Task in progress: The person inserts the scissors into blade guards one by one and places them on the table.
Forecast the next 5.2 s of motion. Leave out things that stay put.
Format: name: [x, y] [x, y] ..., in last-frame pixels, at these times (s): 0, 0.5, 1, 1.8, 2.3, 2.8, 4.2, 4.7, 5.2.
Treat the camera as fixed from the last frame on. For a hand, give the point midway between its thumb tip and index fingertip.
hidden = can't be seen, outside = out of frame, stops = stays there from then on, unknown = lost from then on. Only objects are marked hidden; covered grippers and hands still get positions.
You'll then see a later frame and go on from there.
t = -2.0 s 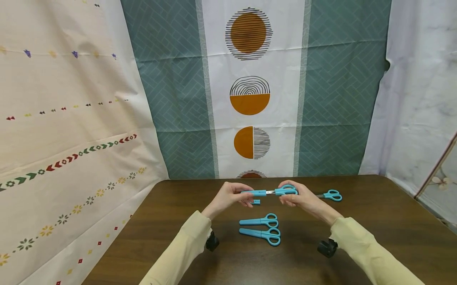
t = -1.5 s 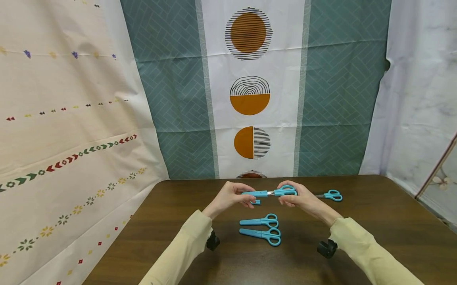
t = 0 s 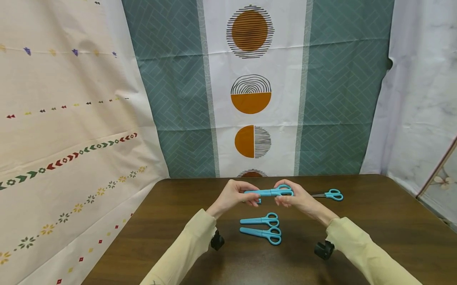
blue scissors: [276, 192] [275, 193] [273, 194] [270, 197] [268, 196] [267, 198] [266, 203] [265, 204] [261, 203]
blue blade guard: [258, 192] [259, 194] [256, 195] [254, 197] [253, 196] [252, 199] [254, 204] [254, 206] [249, 205]
left hand: [257, 195] [258, 197] [257, 197] [256, 200] [254, 198] [253, 202] [252, 207] [252, 207] [247, 207]
right hand: [274, 193] [274, 194] [272, 195] [267, 200] [269, 197] [270, 199] [272, 202] [271, 203] [278, 202]

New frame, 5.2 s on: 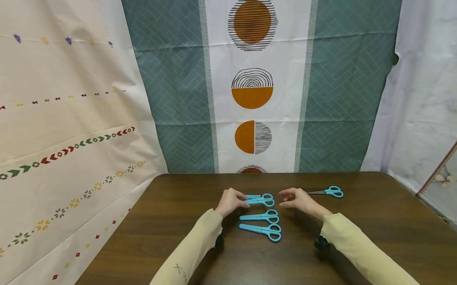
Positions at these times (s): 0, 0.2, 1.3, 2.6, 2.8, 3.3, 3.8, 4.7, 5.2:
right hand: [278, 200] [286, 198] [318, 193] [336, 190] [336, 191] [333, 191] stops

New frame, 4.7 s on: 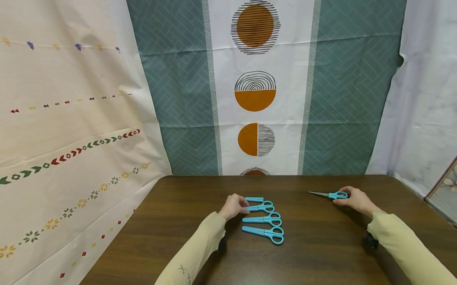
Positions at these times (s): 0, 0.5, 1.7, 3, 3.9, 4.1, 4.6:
blue scissors: [330, 196] [332, 194] [327, 192] [322, 193] [320, 195] stops
left hand: [248, 210] [247, 210] [249, 204] [248, 198] stops
right hand: [336, 197] [338, 196] [331, 196] [326, 195] stops

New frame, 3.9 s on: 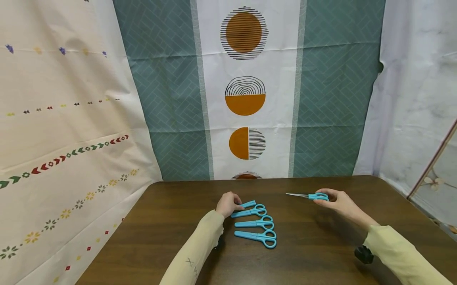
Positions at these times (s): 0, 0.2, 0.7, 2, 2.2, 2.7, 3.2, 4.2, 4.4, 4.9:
blue scissors: [310, 196] [310, 196] [309, 194] [304, 194] [302, 194] [298, 194] [294, 195] [285, 195] [283, 196] [280, 196]
blue blade guard: [248, 204] [248, 204] [245, 201] [247, 199] [247, 200] [249, 198] [250, 197] [252, 197] [255, 198] [257, 198]
left hand: [241, 207] [240, 207] [240, 205] [241, 202] [241, 203] [242, 202] [242, 200] [244, 201] [247, 201] [249, 201]
right hand: [315, 198] [315, 198] [313, 197] [308, 196] [306, 197] [301, 195] [298, 196] [288, 197] [285, 196] [282, 197]

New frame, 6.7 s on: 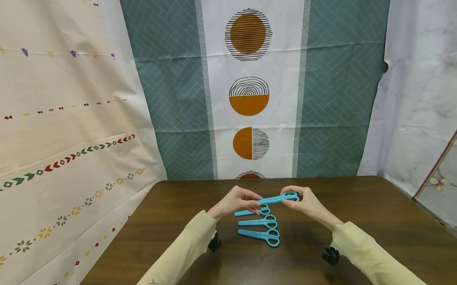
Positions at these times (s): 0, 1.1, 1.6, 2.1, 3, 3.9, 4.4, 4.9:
blue scissors: [281, 198] [278, 205] [280, 208] [287, 206] [300, 208] [301, 215] stops
blue blade guard: [268, 200] [265, 206] [267, 209] [274, 207] [287, 209] [289, 215] stops
left hand: [259, 205] [257, 209] [261, 211] [267, 211] [279, 210] [280, 217] stops
right hand: [280, 200] [278, 207] [281, 209] [288, 208] [303, 209] [303, 216] stops

